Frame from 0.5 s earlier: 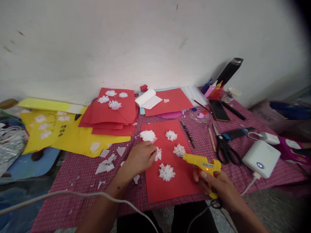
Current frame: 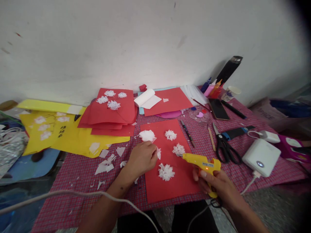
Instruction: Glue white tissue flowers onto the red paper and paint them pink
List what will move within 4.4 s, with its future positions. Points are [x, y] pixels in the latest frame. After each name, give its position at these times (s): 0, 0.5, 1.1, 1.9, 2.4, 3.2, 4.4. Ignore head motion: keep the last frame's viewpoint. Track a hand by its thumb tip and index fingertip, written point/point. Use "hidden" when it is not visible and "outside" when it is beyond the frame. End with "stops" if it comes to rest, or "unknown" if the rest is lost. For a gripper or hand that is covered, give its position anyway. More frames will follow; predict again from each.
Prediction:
yellow hot glue gun: [204, 164] [204, 164] [204, 165] [242, 184] [252, 210] [257, 215] hidden
left hand: [155, 151]/[154, 156] [154, 152]/[153, 156] [149, 154]/[157, 155] [145, 149]/[155, 145] [159, 172]/[157, 152] [158, 171]/[156, 152] [151, 162]/[155, 147]
right hand: [199, 170]/[195, 179] [200, 170]/[196, 180] [200, 170]/[195, 179] [238, 193]/[225, 187] [250, 220]/[234, 215] [255, 227]/[237, 215] unknown

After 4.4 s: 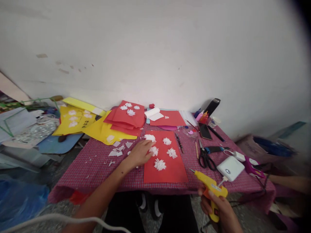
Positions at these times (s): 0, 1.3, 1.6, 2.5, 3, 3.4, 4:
left hand: [152, 152]/[156, 143] [143, 136]/[147, 137] [142, 136]/[146, 135] [144, 136]/[146, 137] [139, 133]/[143, 132] [146, 141]/[152, 134] [150, 143]/[150, 143]

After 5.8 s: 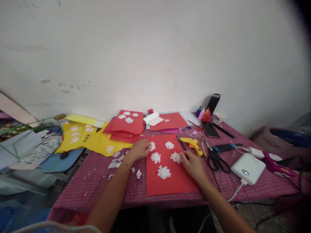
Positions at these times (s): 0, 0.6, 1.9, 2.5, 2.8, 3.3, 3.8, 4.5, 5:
left hand: [150, 147]/[149, 150] [149, 147]/[151, 146] [143, 147]/[148, 145] [142, 146]/[146, 146] [141, 142]/[147, 138] [147, 143]/[149, 141] [147, 144]/[147, 147] [144, 142]/[147, 142] [145, 149]/[151, 142]

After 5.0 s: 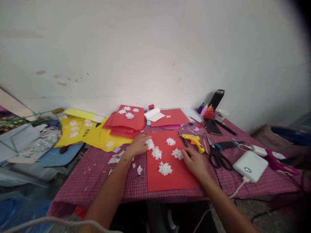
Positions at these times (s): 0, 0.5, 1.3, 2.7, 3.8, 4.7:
bunch of white tissue scraps: [150, 144] [149, 145] [144, 133] [146, 140] [120, 150] [134, 153]
left hand: [145, 145]/[152, 138] [145, 146]/[150, 143] [145, 136]/[145, 132] [149, 135]/[149, 135] [123, 150]/[121, 147] [136, 155]/[135, 153]
right hand: [183, 151]/[182, 156] [183, 151]/[182, 156] [163, 146]/[161, 148] [150, 140]/[149, 140] [195, 166]/[193, 167] [195, 166]/[193, 168]

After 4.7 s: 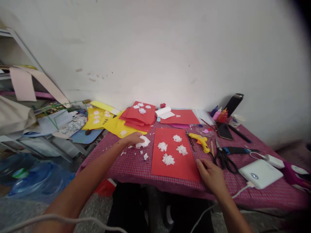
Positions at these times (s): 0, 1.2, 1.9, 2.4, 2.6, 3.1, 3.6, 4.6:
red paper with four white flowers: [173, 151] [173, 151] [172, 151] [173, 149] [173, 147] [174, 145] [174, 148] [172, 151]
left hand: [144, 143]/[143, 142] [156, 180]/[160, 170] [156, 174]/[159, 172] [158, 164]/[157, 168] [157, 163]/[157, 158] [157, 144]/[161, 149] [162, 151]/[164, 147] [157, 154]/[159, 148]
right hand: [197, 161]/[195, 164] [193, 175]/[189, 165] [195, 182]/[191, 172] [197, 171]/[192, 170] [199, 169]/[195, 167] [203, 172]/[198, 169] [201, 173]/[196, 172] [204, 168]/[198, 165]

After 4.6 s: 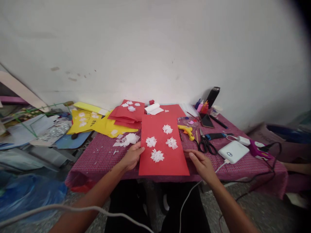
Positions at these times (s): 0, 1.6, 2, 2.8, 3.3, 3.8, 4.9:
red paper with four white flowers: [162, 144] [141, 112] [150, 120] [157, 134] [158, 142] [147, 138] [129, 108]
left hand: [148, 148]/[150, 142] [124, 117]/[127, 113] [132, 123]/[134, 119] [138, 129]/[141, 127] [143, 135]/[145, 133] [133, 129]/[136, 129] unknown

